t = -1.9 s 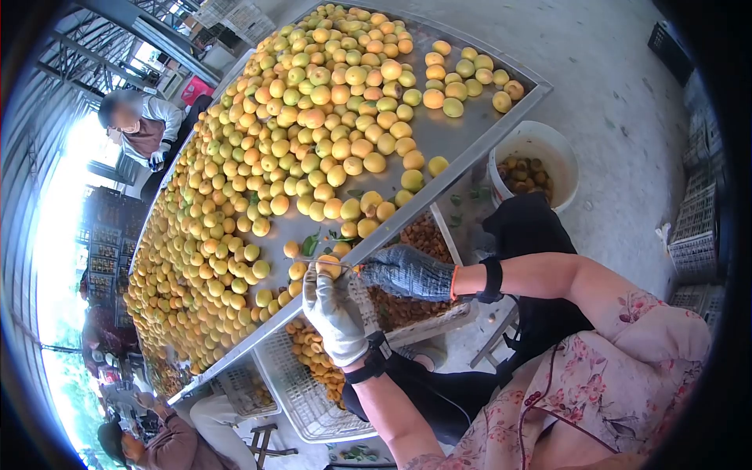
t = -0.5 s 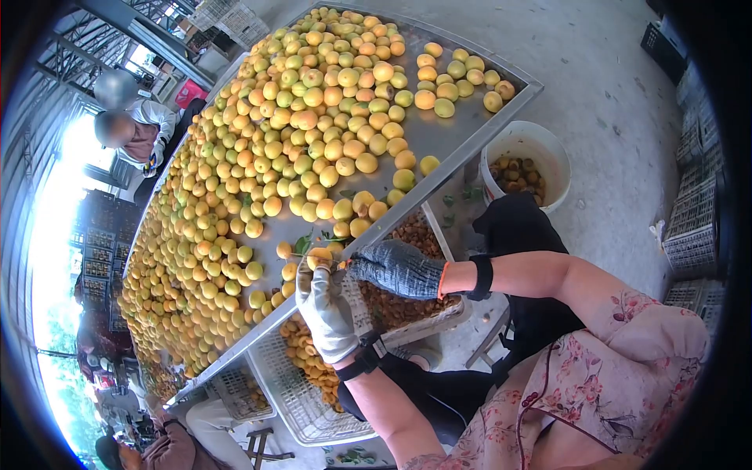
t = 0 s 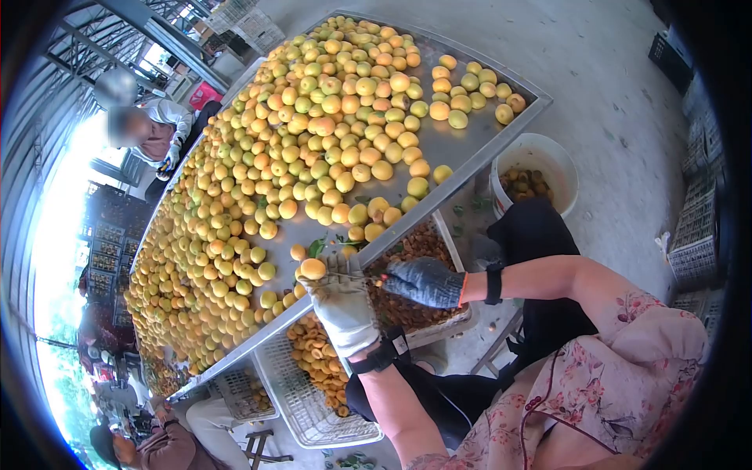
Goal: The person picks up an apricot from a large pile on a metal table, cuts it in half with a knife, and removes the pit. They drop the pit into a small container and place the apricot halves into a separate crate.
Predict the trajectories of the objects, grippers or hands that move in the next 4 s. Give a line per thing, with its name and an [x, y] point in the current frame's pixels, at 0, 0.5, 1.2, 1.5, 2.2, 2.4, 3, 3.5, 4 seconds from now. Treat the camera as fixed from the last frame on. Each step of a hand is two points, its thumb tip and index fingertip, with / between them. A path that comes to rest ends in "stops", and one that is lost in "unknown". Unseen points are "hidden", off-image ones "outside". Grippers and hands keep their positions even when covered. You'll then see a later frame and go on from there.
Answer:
red-handled curved knife: [369, 280] [356, 237] [342, 232] [318, 266] [335, 282] [364, 282] [433, 149] [437, 153] [411, 185]
yellow-orange apricot: [313, 269] [362, 265] [329, 311] hidden hidden hidden hidden hidden hidden
apricot half: hidden hidden [358, 270] [339, 300] [337, 323] [287, 361] hidden hidden hidden
yellow-orange apricot: hidden hidden hidden hidden hidden hidden [366, 206] [368, 202] [397, 208]
left hand: [301, 278]/[319, 258] [359, 268]/[358, 259] [317, 316]/[332, 305] [303, 334]/[291, 324] [342, 329]/[323, 315] [294, 348]/[264, 342] [375, 213]/[368, 207] [375, 211]/[364, 190] [408, 223]/[387, 192]
right hand: [384, 284]/[392, 276] [351, 250]/[368, 251] [342, 247]/[335, 251] [323, 282]/[317, 282] [342, 304]/[343, 303] [373, 291]/[380, 281] [433, 171]/[436, 174] [438, 174]/[441, 177] [416, 204]/[414, 194]

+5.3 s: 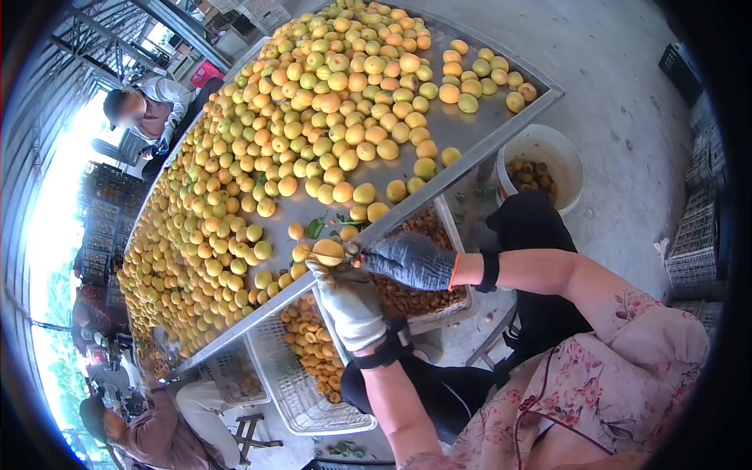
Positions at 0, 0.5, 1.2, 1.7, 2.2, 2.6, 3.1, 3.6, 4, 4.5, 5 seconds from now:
red-handled curved knife: [351, 260] [356, 256] [354, 260] [359, 217] [336, 242] [344, 213] [262, 244] [324, 212] [357, 178] [360, 179] [327, 222]
yellow-orange apricot: [328, 253] [339, 252] [321, 248] [364, 239] [349, 257] [327, 289] [314, 316] [351, 295] [355, 283] [359, 278] [354, 282]
apricot half: hidden hidden hidden hidden hidden [356, 250] [276, 376] hidden hidden hidden hidden
left hand: [310, 260]/[327, 237] [320, 258]/[337, 238] [301, 258]/[323, 234] [366, 243]/[353, 234] [333, 255]/[349, 234] [301, 289]/[331, 270] [303, 319]/[315, 303] [325, 295]/[347, 281] [331, 280]/[351, 270] [362, 275]/[341, 264] [332, 270]/[342, 256]
right hand: [367, 264]/[362, 255] [366, 261]/[366, 259] [370, 267]/[369, 258] [357, 223]/[360, 226] [343, 248]/[352, 239] [342, 243]/[334, 235] [262, 266]/[270, 283] [311, 238]/[305, 236] [344, 193]/[348, 215] [347, 190]/[360, 216] [322, 243]/[319, 246]

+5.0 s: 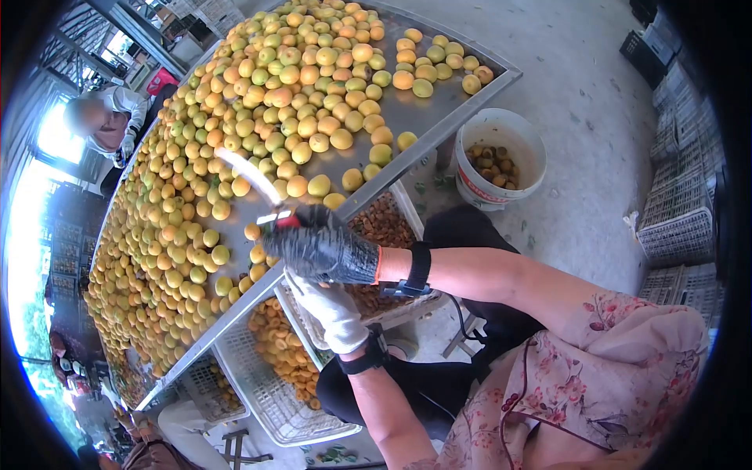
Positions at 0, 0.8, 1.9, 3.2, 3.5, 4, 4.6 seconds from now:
red-handled curved knife: [278, 211] [294, 275] [304, 204] [280, 260] [288, 259] [292, 250] [302, 257]
yellow-orange apricot: hidden hidden [264, 217] [260, 254] [269, 250] [270, 243] [265, 251]
left hand: [290, 266]/[299, 251] [255, 322]/[244, 314] [258, 228]/[249, 200] [254, 262]/[262, 240] [251, 261]/[267, 236] [260, 255]/[265, 235] [250, 266]/[267, 239]
right hand: [274, 234]/[273, 239] [309, 280]/[309, 270] [327, 219]/[311, 204] [297, 264]/[296, 261] [301, 261]/[306, 259] [305, 255]/[308, 254] [317, 263]/[321, 255]

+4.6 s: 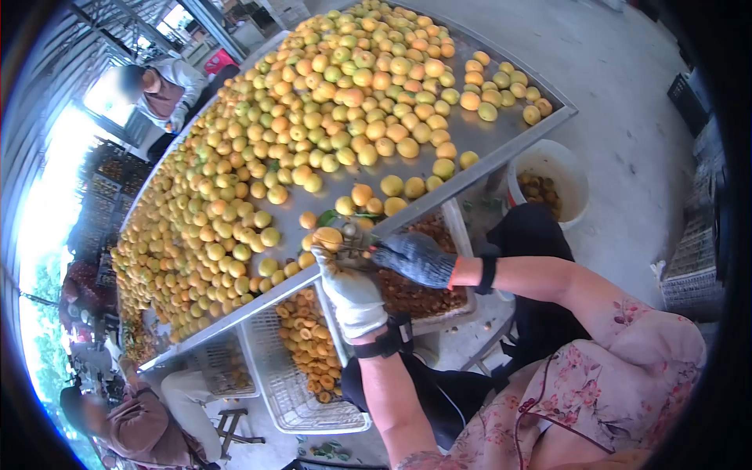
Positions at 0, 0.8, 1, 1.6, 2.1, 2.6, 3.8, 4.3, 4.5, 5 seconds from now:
red-handled curved knife: [361, 251] [362, 207] [356, 219] [354, 227] [344, 261] [361, 206] [347, 264] [336, 298] [346, 277] [348, 233]
yellow-orange apricot: [328, 240] [358, 232] [365, 246] [362, 256] [360, 268] [347, 295] [336, 304] [342, 304] [342, 307] hidden
apricot half: hidden hidden hidden hidden hidden [373, 254] [371, 299] [375, 302] [377, 304] [368, 269]
left hand: [311, 251]/[330, 229] [369, 240]/[362, 235] [358, 246]/[363, 238] [364, 272]/[361, 253] [357, 259]/[366, 244] [328, 282]/[356, 280] [315, 302]/[342, 292] [316, 296]/[341, 291] [307, 300]/[333, 299] [381, 278]/[369, 259]
right hand: [375, 259]/[378, 253] [362, 218]/[367, 224] [359, 231]/[372, 228] [355, 246]/[365, 238] [358, 271]/[352, 247] [354, 252]/[352, 245] [348, 281]/[344, 271] [352, 304]/[336, 286] [350, 292]/[342, 281] [349, 250]/[357, 235]

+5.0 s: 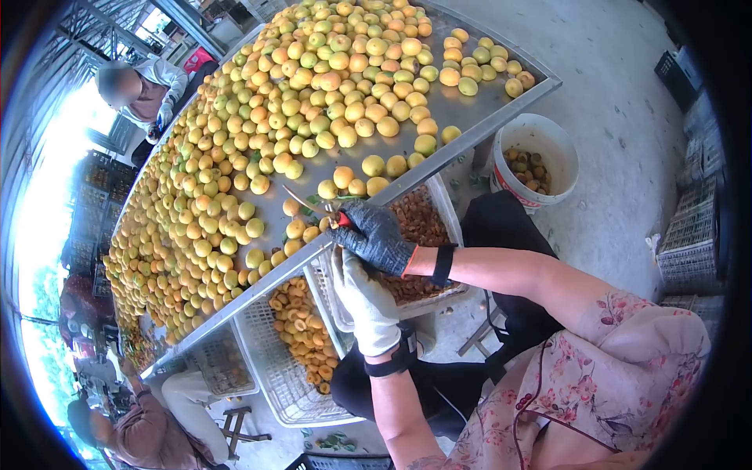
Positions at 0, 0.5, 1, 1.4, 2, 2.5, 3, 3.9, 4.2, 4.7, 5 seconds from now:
red-handled curved knife: [329, 215] [387, 127] [371, 154] [385, 136] [370, 158] [386, 142] [353, 198] [385, 221] [398, 153] [385, 184] [363, 221]
apricot half: [351, 250] [366, 236] [378, 229] [373, 237] [373, 233] [375, 239] [364, 245] hidden hidden hidden hidden
orange apricot: hidden hidden hidden hidden hidden hidden hidden [367, 157] [359, 159] [367, 162] [342, 201]
left hand: [365, 259]/[352, 240] [349, 225]/[365, 218] [350, 219]/[366, 198] [347, 226]/[363, 216] [349, 215]/[365, 210] [352, 224]/[367, 214] [335, 236]/[356, 230] [283, 267]/[278, 271] [347, 177]/[330, 170] [348, 199]/[330, 174] [333, 227]/[320, 203]
right hand: [331, 233]/[338, 216] [369, 148]/[366, 160] [349, 179]/[346, 173] [369, 152]/[365, 162] [345, 179]/[344, 178] [369, 156]/[355, 163] [351, 218]/[355, 221] [395, 236]/[397, 224] [410, 168]/[411, 172] [399, 189]/[389, 190] [381, 224]/[371, 219]

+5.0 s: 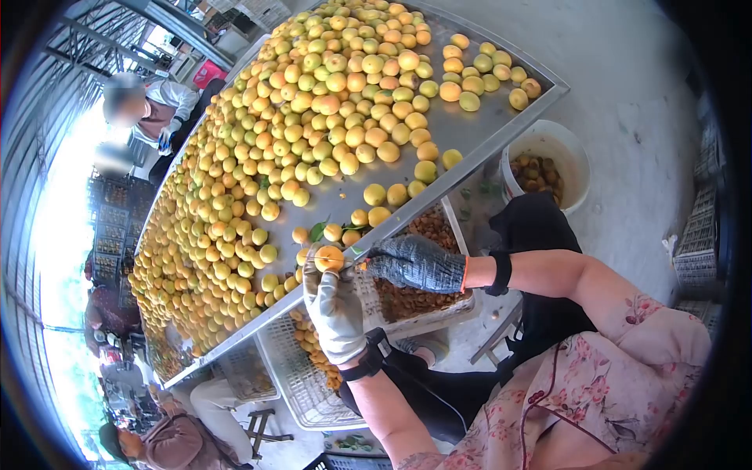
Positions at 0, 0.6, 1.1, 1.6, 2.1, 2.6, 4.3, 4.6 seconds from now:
red-handled curved knife: [357, 264] [343, 272] [346, 271] [346, 265] [359, 240] [345, 228] [348, 194] [333, 228]
orange apricot: [329, 260] [324, 273] [325, 271] [329, 266] [327, 269] [344, 282] [359, 286] hidden
apricot half: hidden hidden hidden hidden hidden [364, 261] [350, 241] [347, 269]
left hand: [328, 274]/[317, 248] [316, 277]/[321, 258] [316, 274]/[327, 254] [324, 269]/[330, 251] [313, 272]/[330, 254] [329, 269]/[355, 262] [367, 278]/[354, 267] [313, 312]/[316, 305]
right hand: [372, 269]/[366, 261] [355, 278]/[355, 273] [357, 276]/[359, 272] [358, 270]/[362, 269] [363, 261]/[365, 250] [343, 250]/[347, 243] [355, 205]/[351, 226] [336, 247]/[333, 250]

